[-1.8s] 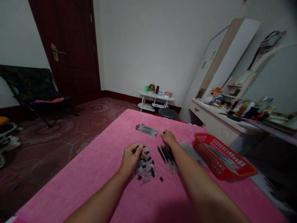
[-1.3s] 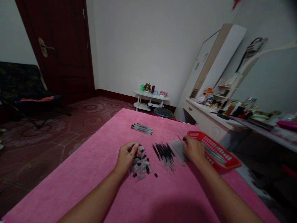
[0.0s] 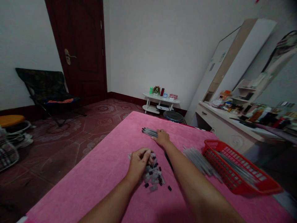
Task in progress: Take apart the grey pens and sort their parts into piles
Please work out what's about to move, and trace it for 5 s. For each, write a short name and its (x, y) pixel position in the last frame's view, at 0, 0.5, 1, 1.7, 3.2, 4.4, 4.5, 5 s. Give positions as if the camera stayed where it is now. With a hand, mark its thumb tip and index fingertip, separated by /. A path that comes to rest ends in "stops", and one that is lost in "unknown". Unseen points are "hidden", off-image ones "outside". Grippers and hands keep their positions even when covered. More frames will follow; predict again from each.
bunch of grey pens: (151, 133) (148, 140) (150, 144) (150, 144) (154, 146) stops
grey pen: hidden hidden hidden hidden (141, 142) (162, 161) stops
left hand: (151, 150)/(154, 153) (151, 150)/(154, 153) (151, 150)/(153, 153) (152, 151)/(153, 154) (151, 148)/(149, 152) (152, 162)/(160, 158) stops
right hand: (152, 137)/(157, 131) (154, 146)/(154, 141) (161, 155)/(162, 151) (160, 149)/(157, 143) (163, 178)/(163, 178) (175, 160)/(175, 172) (173, 163)/(172, 168) (174, 162)/(173, 168)

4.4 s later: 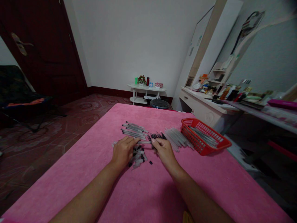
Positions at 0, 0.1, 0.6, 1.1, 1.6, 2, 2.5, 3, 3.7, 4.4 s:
grey pen: (142, 142) (142, 142) (142, 142) (142, 144) (142, 144) (143, 144) (142, 144) (137, 144) (150, 133) hidden
black-tipped pen refill: hidden hidden hidden hidden hidden hidden hidden (146, 145) (151, 142) (162, 141)
left hand: (134, 145)/(141, 140) (133, 145)/(140, 140) (134, 145)/(140, 140) (133, 146)/(141, 141) (133, 146)/(140, 141) (133, 146)/(141, 142) (134, 147)/(141, 142) (132, 143)/(135, 141) (136, 140)/(130, 127) (124, 132)/(126, 140)
right hand: (152, 139)/(154, 149) (151, 142)/(151, 146) (152, 141)/(152, 146) (151, 145)/(151, 145) (151, 143)/(151, 147) (152, 144)/(151, 147) (155, 144)/(151, 145) (152, 149)/(149, 149) (155, 138)/(156, 141) (164, 142)/(165, 144)

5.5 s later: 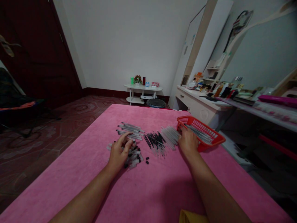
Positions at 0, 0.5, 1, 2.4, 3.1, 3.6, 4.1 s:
left hand: (132, 141)/(133, 133) (129, 138)/(132, 135) (127, 136)/(131, 134) (121, 150)/(121, 154) (118, 143)/(116, 142) (119, 145)/(115, 144) (119, 146)/(115, 145)
right hand: (182, 134)/(182, 132) (160, 140)/(160, 139) (155, 145)/(155, 145) (144, 155)/(144, 154) (134, 159)/(131, 152) (136, 149)/(136, 161) (136, 154)/(135, 158)

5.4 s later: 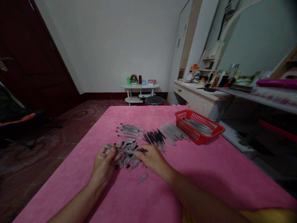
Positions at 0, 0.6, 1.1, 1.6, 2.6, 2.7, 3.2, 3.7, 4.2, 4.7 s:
grey pen: (123, 150) (123, 151) (122, 151) (122, 149) (120, 148) (121, 148) (107, 143) (125, 154) (170, 127) hidden
black-tipped pen refill: hidden hidden hidden hidden hidden (140, 152) (157, 143) hidden hidden hidden
left hand: (118, 147)/(114, 147) (118, 147)/(114, 147) (118, 148)/(115, 148) (115, 146)/(112, 147) (112, 144)/(111, 146) (114, 144)/(112, 146) (102, 140)/(101, 142) (121, 149)/(119, 149) (117, 146)/(117, 144) (119, 147)/(119, 146)
right hand: (135, 154)/(135, 156) (135, 158)/(136, 150) (136, 155)/(136, 156) (139, 156)/(139, 154) (145, 151)/(143, 147) (140, 155)/(138, 150) (163, 145)/(162, 147) (138, 157)/(137, 155) (171, 130)/(171, 129) (178, 128)/(182, 126)

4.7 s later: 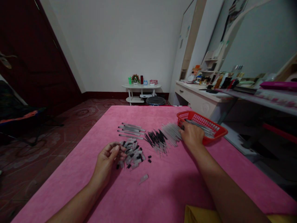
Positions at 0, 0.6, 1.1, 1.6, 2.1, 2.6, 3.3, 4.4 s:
grey pen: hidden hidden (138, 141) (140, 152) (139, 157) (135, 153) (116, 127) (130, 141)
left hand: (121, 147)/(120, 145) (126, 137)/(130, 136) (127, 137)/(133, 137) (136, 151)/(143, 148) (136, 156)/(136, 160) (137, 153)/(140, 152) (116, 127)/(116, 126) (127, 137)/(126, 136)
right hand: (180, 129)/(184, 128) (163, 135)/(166, 134) (147, 146)/(148, 140) (140, 149)/(143, 157) (142, 160)/(145, 163) (139, 154)/(143, 160) (143, 158)/(143, 156) (141, 150)/(141, 150)

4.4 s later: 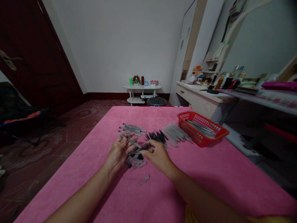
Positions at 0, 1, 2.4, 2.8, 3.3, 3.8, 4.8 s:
grey pen: (131, 141) (131, 141) (131, 143) (114, 133) (134, 142) (174, 127) hidden
black-tipped pen refill: hidden hidden (144, 151) (151, 145) hidden hidden hidden
left hand: (129, 137)/(127, 137) (129, 137)/(127, 136) (127, 136)/(126, 136) (113, 131)/(113, 131) (132, 138)/(132, 138) (130, 138)/(129, 133) (132, 136)/(133, 132)
right hand: (142, 150)/(142, 150) (142, 151)/(142, 149) (141, 154)/(143, 154) (161, 152)/(160, 153) (144, 150)/(144, 145) (175, 130)/(177, 128) (174, 132)/(177, 132)

